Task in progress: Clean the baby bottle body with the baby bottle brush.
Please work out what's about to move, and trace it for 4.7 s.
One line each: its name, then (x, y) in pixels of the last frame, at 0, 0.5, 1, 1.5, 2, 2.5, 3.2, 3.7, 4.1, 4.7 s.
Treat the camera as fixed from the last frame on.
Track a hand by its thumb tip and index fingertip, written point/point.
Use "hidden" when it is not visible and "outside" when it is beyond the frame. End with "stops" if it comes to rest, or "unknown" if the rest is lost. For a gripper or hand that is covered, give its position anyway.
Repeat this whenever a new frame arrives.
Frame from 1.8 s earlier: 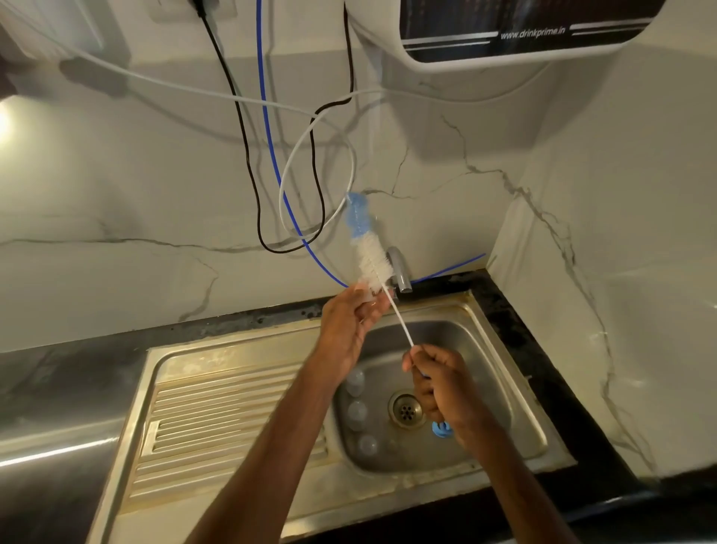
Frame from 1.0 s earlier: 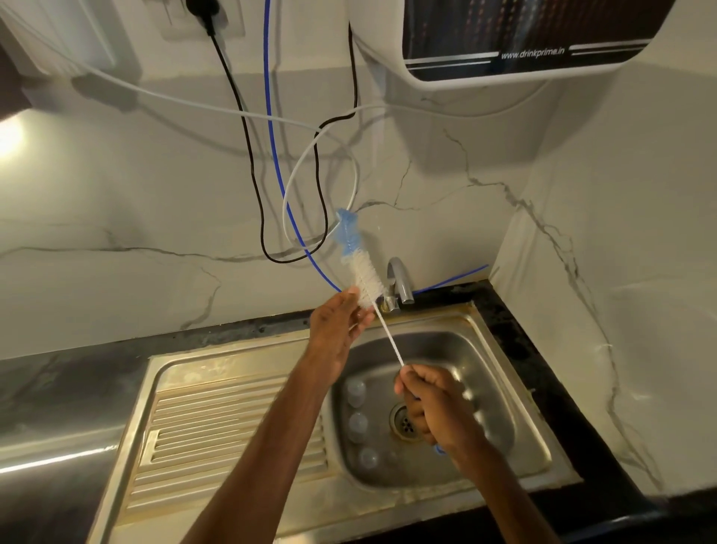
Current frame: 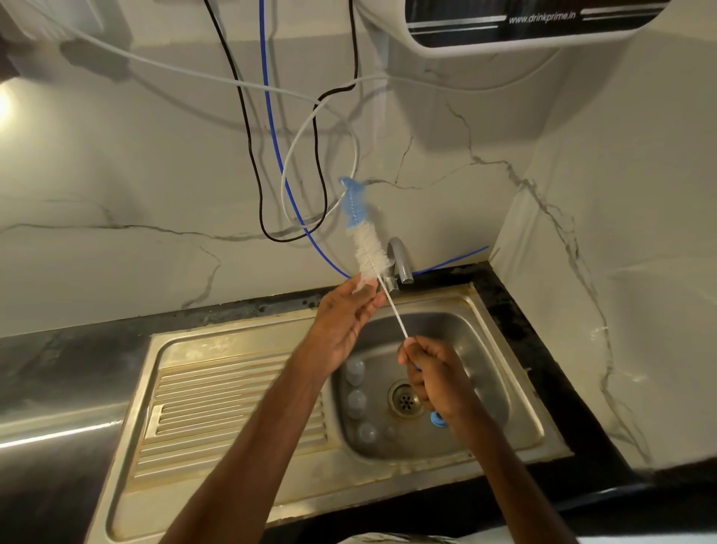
blue and white bottle brush: (373, 260) (381, 264) (376, 260) (371, 266) (386, 263) (379, 272) (382, 271) (391, 259) (387, 267) (396, 263)
clear bottle nipple: (366, 284) (379, 291) (367, 281) (354, 275) (382, 289) (361, 280) (366, 283) (363, 280) (371, 277) (403, 303)
left hand: (373, 287)/(375, 280) (379, 286)/(385, 291) (366, 283)/(372, 284) (357, 272)/(362, 271) (379, 288)/(386, 288) (360, 278)/(364, 275) (365, 280)/(375, 274) (363, 279)/(365, 277) (364, 278)/(373, 272) (402, 307)/(412, 301)
right hand: (411, 339)/(402, 363) (411, 339)/(402, 363) (412, 337)/(404, 361) (407, 350)/(399, 373) (416, 341)/(408, 363) (420, 345)/(411, 370) (417, 353)/(409, 375) (426, 341)/(418, 366) (426, 347)/(418, 372) (430, 332)/(426, 354)

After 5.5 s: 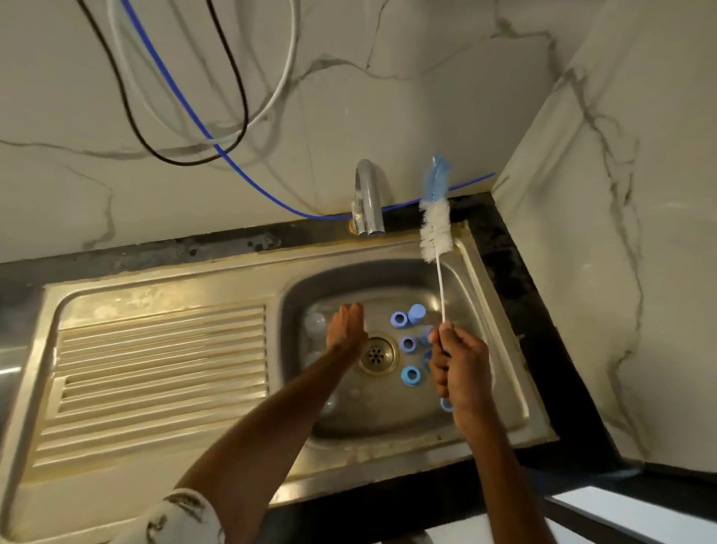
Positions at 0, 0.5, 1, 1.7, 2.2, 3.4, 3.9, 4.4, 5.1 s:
blue and white bottle brush: (436, 243) (432, 257) (438, 258) (446, 245) (366, 247) (258, 263) (234, 255) (269, 238) (264, 229)
periwinkle bottle collar ring: (399, 320) (399, 320) (399, 320) (397, 323) (300, 266) (243, 163) (235, 143) (240, 134) (243, 93)
left hand: (358, 327)/(359, 318) (351, 320)/(355, 320) (369, 326)/(367, 305) (396, 332)/(396, 316) (287, 258)/(318, 265) (231, 144)/(266, 160) (220, 118)/(253, 135) (235, 111)/(255, 135) (251, 74)/(250, 93)
right hand: (445, 324)/(427, 343) (444, 327)/(431, 345) (446, 325)/(435, 342) (453, 316)/(441, 336) (404, 373)/(396, 418) (347, 386)/(317, 400) (327, 393)/(332, 407) (349, 358)/(349, 363) (356, 356)/(335, 361)

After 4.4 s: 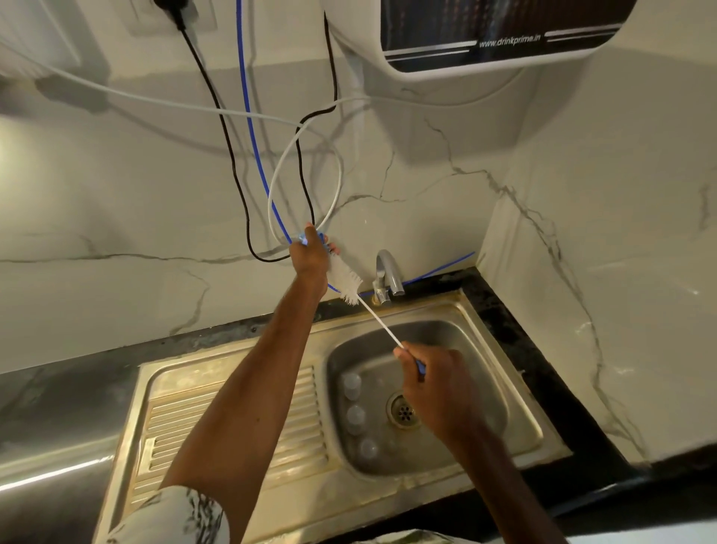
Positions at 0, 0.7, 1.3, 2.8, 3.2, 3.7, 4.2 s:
blue and white bottle brush: (350, 286) (350, 279) (362, 263) (363, 275) (376, 272) (376, 284) (381, 296)
periwinkle bottle collar ring: (315, 239) (322, 219) (325, 243) (343, 237) (369, 264) (346, 234) (340, 230)
left hand: (313, 227)/(324, 239) (325, 208)/(327, 218) (318, 229)/(328, 233) (341, 229)/(353, 236) (362, 258)/(376, 268) (353, 223)/(359, 240) (352, 221)/(338, 230)
right hand: (401, 348)/(399, 359) (404, 346)/(393, 350) (410, 335)/(394, 346) (414, 338)/(399, 355) (419, 325)/(403, 334) (424, 347)/(412, 363) (430, 358)/(415, 375)

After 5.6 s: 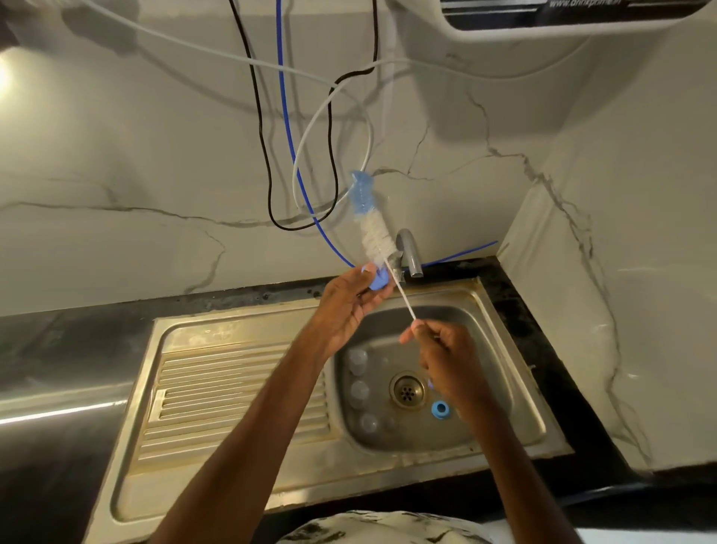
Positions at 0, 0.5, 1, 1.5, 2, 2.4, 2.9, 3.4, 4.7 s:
blue and white bottle brush: (380, 246) (364, 254) (387, 235) (372, 252) (380, 234) (373, 243) (379, 243) (368, 261) (378, 252)
periwinkle bottle collar ring: (378, 278) (348, 254) (376, 260) (352, 249) (373, 259) (357, 249) (358, 261) (339, 256) (357, 264)
left hand: (369, 269)/(378, 270) (348, 244)/(352, 246) (370, 255)/(378, 255) (351, 242)/(357, 242) (368, 252)/(375, 251) (358, 242)/(363, 241) (354, 256)/(364, 253) (344, 250)/(350, 252) (351, 253)/(362, 257)
right hand: (419, 321)/(405, 340) (406, 336)/(392, 356) (418, 316)/(402, 333) (409, 334)/(394, 355) (413, 319)/(397, 337) (408, 331)/(393, 354) (415, 326)/(398, 346) (413, 340)/(395, 363) (419, 336)/(404, 359)

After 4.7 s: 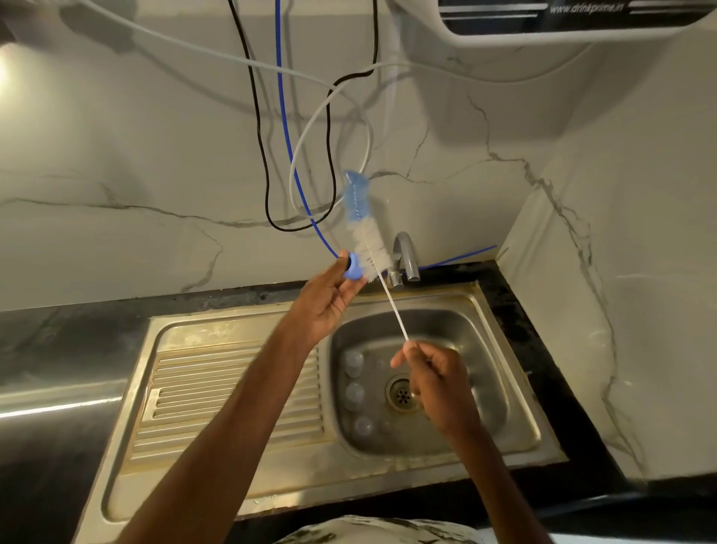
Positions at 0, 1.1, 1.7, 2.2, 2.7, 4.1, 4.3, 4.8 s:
blue and white bottle brush: (373, 256) (384, 274) (389, 244) (388, 253) (394, 248) (386, 245) (387, 262) (383, 250)
periwinkle bottle collar ring: (353, 267) (355, 251) (375, 275) (376, 272) (384, 271) (372, 271) (365, 271) (380, 287)
left hand: (346, 256)/(358, 260) (361, 243)/(369, 250) (379, 266)/(384, 273) (370, 260)/(384, 267) (379, 264)/(388, 266) (374, 263)/(382, 269) (367, 256)/(378, 270) (387, 272)/(378, 291)
right hand: (412, 341)/(397, 364) (419, 362)/(404, 387) (426, 332)/(412, 356) (423, 341)/(410, 362) (430, 339)/(416, 360) (427, 333)/(416, 360) (427, 350)/(418, 379) (430, 333)/(421, 361)

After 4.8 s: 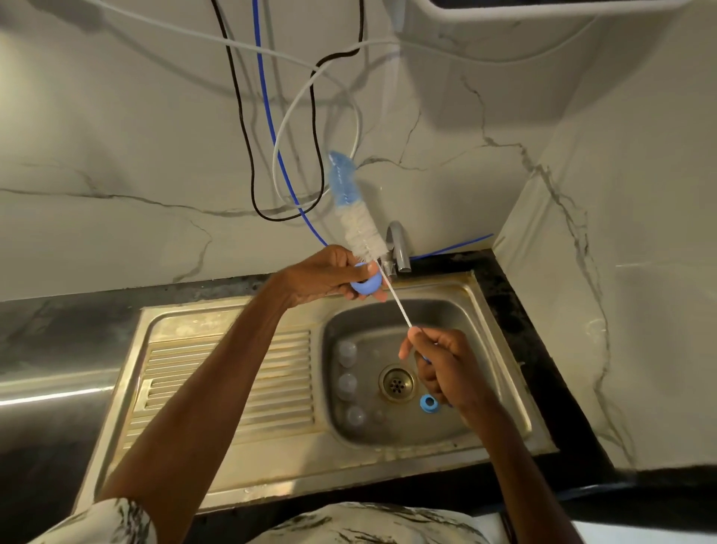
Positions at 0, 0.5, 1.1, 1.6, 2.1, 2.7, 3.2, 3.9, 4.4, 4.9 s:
blue and white bottle brush: (367, 241) (408, 253) (453, 236) (469, 278) (461, 292) (462, 289) (457, 249) (353, 308) (378, 323) (387, 318)
periwinkle bottle collar ring: (366, 279) (381, 257) (421, 307) (418, 352) (415, 355) stops
periwinkle bottle cap: (433, 347) (433, 347) (433, 347) (433, 347) (433, 347) (436, 345) (428, 347) (307, 267) (356, 242) (363, 237)
left hand: (373, 264)/(366, 283) (389, 244)/(396, 258) (437, 306)/(432, 314) (424, 358)/(419, 349) (413, 363)/(412, 347) (434, 353)/(436, 337) (434, 358)/(424, 341) (300, 254)/(318, 264) (359, 229)/(372, 255) (358, 228)/(380, 246)
right hand: (416, 327)/(406, 356) (445, 335)/(437, 362) (475, 307)/(464, 326) (474, 338)/(459, 349) (470, 348)/(457, 359) (474, 343)/(460, 355) (469, 318)/(458, 334) (392, 392)/(394, 429) (414, 410)/(413, 443) (427, 408)/(424, 443)

